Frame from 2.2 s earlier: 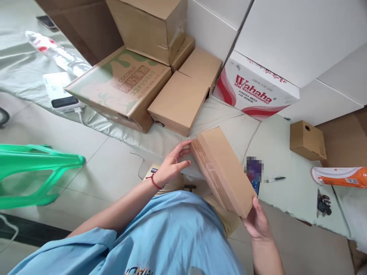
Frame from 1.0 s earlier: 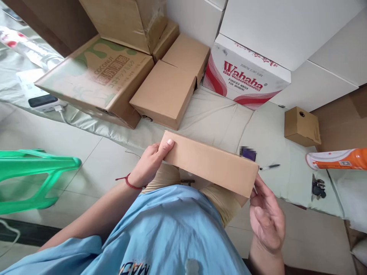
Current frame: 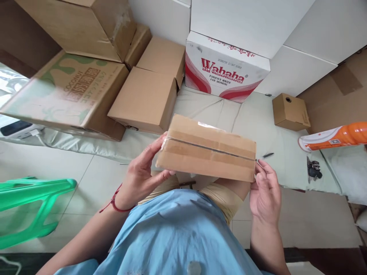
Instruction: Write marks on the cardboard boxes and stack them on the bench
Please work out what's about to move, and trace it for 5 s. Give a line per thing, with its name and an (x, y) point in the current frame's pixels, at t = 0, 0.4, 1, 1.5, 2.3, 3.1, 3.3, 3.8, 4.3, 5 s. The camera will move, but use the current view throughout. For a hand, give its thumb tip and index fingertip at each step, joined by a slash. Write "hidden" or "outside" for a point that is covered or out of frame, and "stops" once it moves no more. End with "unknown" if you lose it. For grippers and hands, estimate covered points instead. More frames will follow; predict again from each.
long taped cardboard box: (208, 149) (208, 161) (205, 153) (197, 163) (216, 156) (219, 147) (219, 143) (213, 141) stops
black and clear pen: (265, 156) (265, 156) (265, 156) (265, 156) (265, 156) (282, 134) (253, 118) (233, 121) stops
left hand: (175, 170)/(167, 138) (183, 201)/(183, 157) (160, 161)/(158, 140) (166, 155)/(156, 136) (200, 174)/(209, 155) (240, 205)/(227, 178) (238, 182)/(236, 158) (237, 178)/(232, 152) stops
right hand: (260, 173)/(259, 161) (247, 175)/(251, 166) (241, 187)/(250, 172) (228, 201)/(252, 172) (269, 168)/(267, 158) (275, 127)/(274, 126) (234, 109)/(236, 112) (221, 118)/(219, 120) (219, 117)/(218, 120) (219, 120)/(219, 124)

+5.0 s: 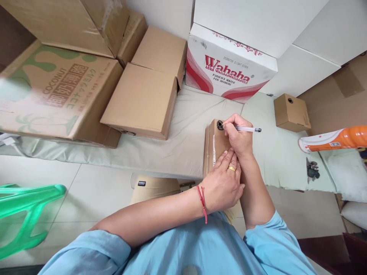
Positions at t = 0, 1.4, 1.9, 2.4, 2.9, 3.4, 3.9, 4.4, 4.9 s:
black and clear pen: (242, 128) (245, 127) (246, 129) (243, 130) (246, 130) (275, 167) (266, 159) stops
black smartphone: (245, 164) (245, 164) (245, 164) (245, 164) (245, 164) (245, 164) (245, 164) (243, 164) (253, 162)
left hand: (245, 185)/(239, 159) (245, 184)/(239, 158) (245, 184)/(239, 158) (245, 183)/(239, 159) (245, 183)/(239, 158) (242, 181)/(240, 162) (238, 209)/(235, 192) (214, 194)/(225, 192) (213, 194)/(227, 191)
right hand: (227, 125)/(226, 130) (230, 123)/(232, 127) (232, 125)/(234, 131) (228, 125)/(226, 130) (232, 125)/(233, 131) (271, 163)/(268, 160) (249, 169)/(257, 164) (235, 166)/(250, 162) (241, 163)/(257, 160)

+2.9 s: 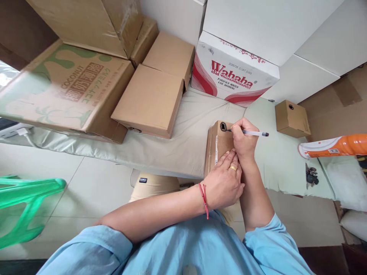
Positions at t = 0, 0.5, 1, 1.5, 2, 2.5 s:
long taped cardboard box: (219, 147) (221, 146) (220, 153) (221, 149) (223, 150) (212, 148)
black and clear pen: (248, 132) (275, 171) (266, 163) stops
black smartphone: hidden (245, 166) (245, 166) (244, 166) (254, 164) (234, 140)
left hand: (245, 184)/(240, 160) (243, 181)/(241, 163) (238, 208)/(235, 191) (215, 193)/(226, 191) (214, 193)/(227, 191) (215, 194)/(233, 191)
right hand: (235, 127)/(236, 133) (271, 167)/(268, 164) (249, 171)/(257, 167) (235, 168)/(250, 165) (242, 165)/(258, 162) (219, 147)/(243, 138)

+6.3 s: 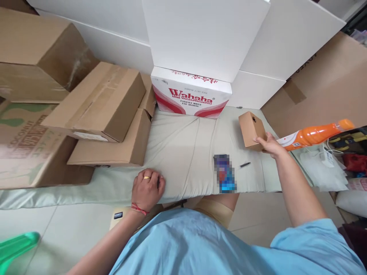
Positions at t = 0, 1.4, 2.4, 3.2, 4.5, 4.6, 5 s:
small cardboard box with round black logo: (253, 131) (182, 155) (193, 166) (191, 171) (167, 164) (176, 164) (188, 162)
left hand: (160, 176)/(160, 179) (173, 185)/(167, 170) (162, 192)/(159, 169) (135, 181)/(160, 171) (106, 175)/(135, 183) (127, 185)/(140, 177) (146, 198)/(152, 175)
right hand: (255, 140)/(263, 133) (200, 176)/(200, 172) (205, 187)/(206, 170) (217, 175)/(205, 178) (198, 199)/(198, 174) (200, 195)/(199, 175) (199, 197)/(198, 182)

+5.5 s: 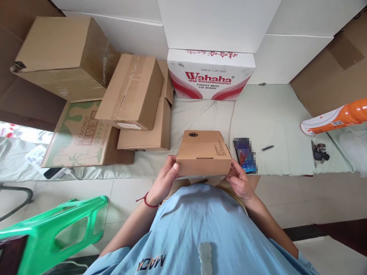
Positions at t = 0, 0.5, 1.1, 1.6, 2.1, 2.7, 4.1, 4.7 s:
small cardboard box with round black logo: (204, 154) (194, 150) (202, 150) stops
black and clear pen: (265, 149) (265, 149) (265, 149) (264, 146) (208, 131) (206, 133) (203, 134) (207, 132)
left hand: (178, 162)/(182, 162) (174, 166)/(180, 166) (176, 172)/(178, 175) (211, 178)/(215, 161) (210, 174)/(215, 155) stops
right hand: (227, 178)/(223, 157) (219, 184)/(219, 157) (259, 158)/(253, 153) (268, 149)/(267, 149) (203, 133)/(203, 132) (200, 133)/(198, 136) (197, 134)/(196, 137) (201, 132)/(201, 135)

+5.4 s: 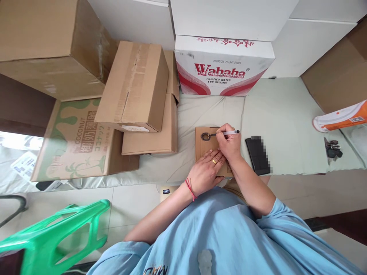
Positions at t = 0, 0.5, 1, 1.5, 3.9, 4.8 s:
small cardboard box with round black logo: (214, 151) (215, 151) (215, 151) (218, 152) (163, 140) (163, 140)
black and clear pen: (226, 133) (222, 135) (223, 135) (254, 137) (229, 162) (197, 152)
left hand: (223, 177)/(226, 157) (223, 177)/(226, 158) (223, 177)/(226, 158) (223, 177)/(227, 156) (123, 192)/(117, 210) (180, 158)/(177, 169)
right hand: (218, 133)/(218, 136) (212, 136)/(212, 140) (214, 137)/(214, 140) (249, 129)/(245, 124) (233, 169)/(226, 168) (266, 168)/(275, 158)

